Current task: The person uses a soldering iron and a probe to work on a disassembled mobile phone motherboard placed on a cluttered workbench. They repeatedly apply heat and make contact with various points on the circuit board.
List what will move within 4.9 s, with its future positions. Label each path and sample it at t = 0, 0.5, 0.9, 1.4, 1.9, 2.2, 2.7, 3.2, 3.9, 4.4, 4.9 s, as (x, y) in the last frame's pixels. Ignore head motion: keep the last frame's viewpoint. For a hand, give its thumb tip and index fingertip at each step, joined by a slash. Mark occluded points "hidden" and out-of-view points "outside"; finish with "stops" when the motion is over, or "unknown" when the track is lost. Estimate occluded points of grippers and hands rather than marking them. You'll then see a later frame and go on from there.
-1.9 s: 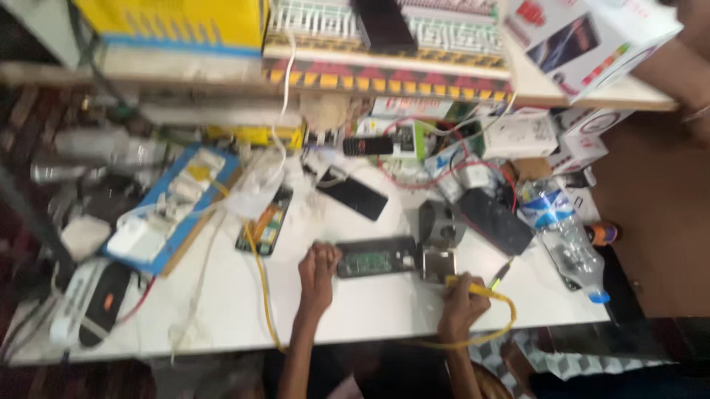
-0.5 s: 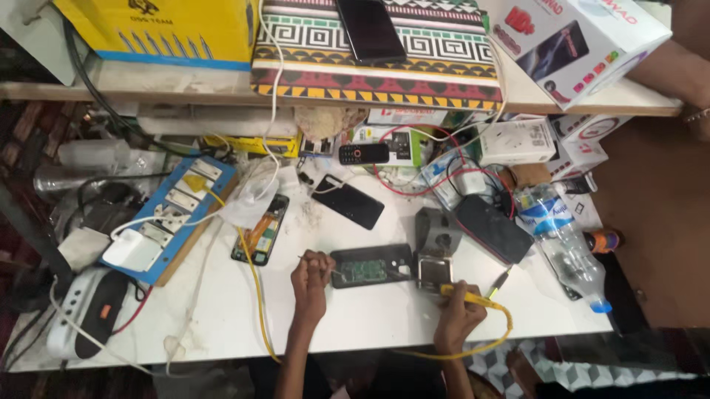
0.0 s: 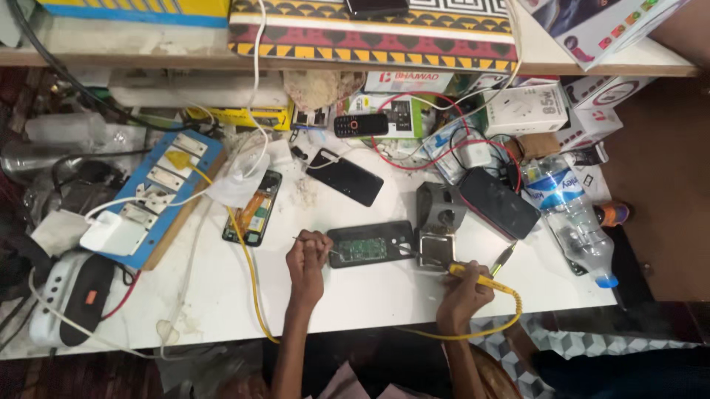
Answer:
yellow soldering iron: (460, 272) (460, 267) (455, 266) stops
thin metal probe: (317, 246) (320, 244) (314, 243) (313, 240) (319, 232) (317, 235) (317, 238) (313, 235) (316, 240) (315, 236) (316, 233)
left hand: (310, 238)/(320, 251) (309, 236)/(319, 248) (304, 238)/(313, 249) (309, 230)/(317, 241) (307, 222)/(317, 233) (308, 228)/(316, 238) (309, 226)/(318, 238) (304, 226)/(313, 235) (306, 229)/(317, 241) (307, 229)/(318, 239) (311, 227)/(322, 238)
right hand: (475, 263)/(464, 268) (470, 259)/(454, 263) (469, 259)/(454, 264) (469, 253)/(454, 259) (465, 253)/(452, 257) stops

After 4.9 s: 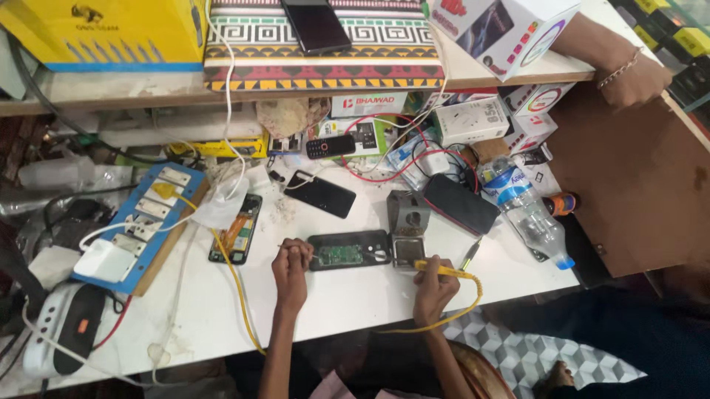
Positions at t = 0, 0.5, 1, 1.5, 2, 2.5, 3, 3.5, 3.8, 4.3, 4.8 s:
yellow soldering iron: (427, 266) (424, 269) (425, 270) (426, 269) (425, 271) (431, 269) (429, 268) (432, 278) stops
left hand: (293, 246)/(306, 256) (287, 252)/(299, 259) (291, 251)/(303, 258) (284, 250)/(300, 258) (286, 253)/(298, 264) (288, 255)/(300, 266) (287, 253)/(300, 262) (284, 255)/(297, 265) stops
right hand: (436, 257)/(423, 265) (435, 261)/(422, 269) (435, 260)/(422, 266) (437, 260)/(423, 268) (435, 260)/(423, 267) (441, 261)/(429, 268) (440, 260)/(428, 266) (448, 269)/(434, 276) (452, 272)/(437, 280) stops

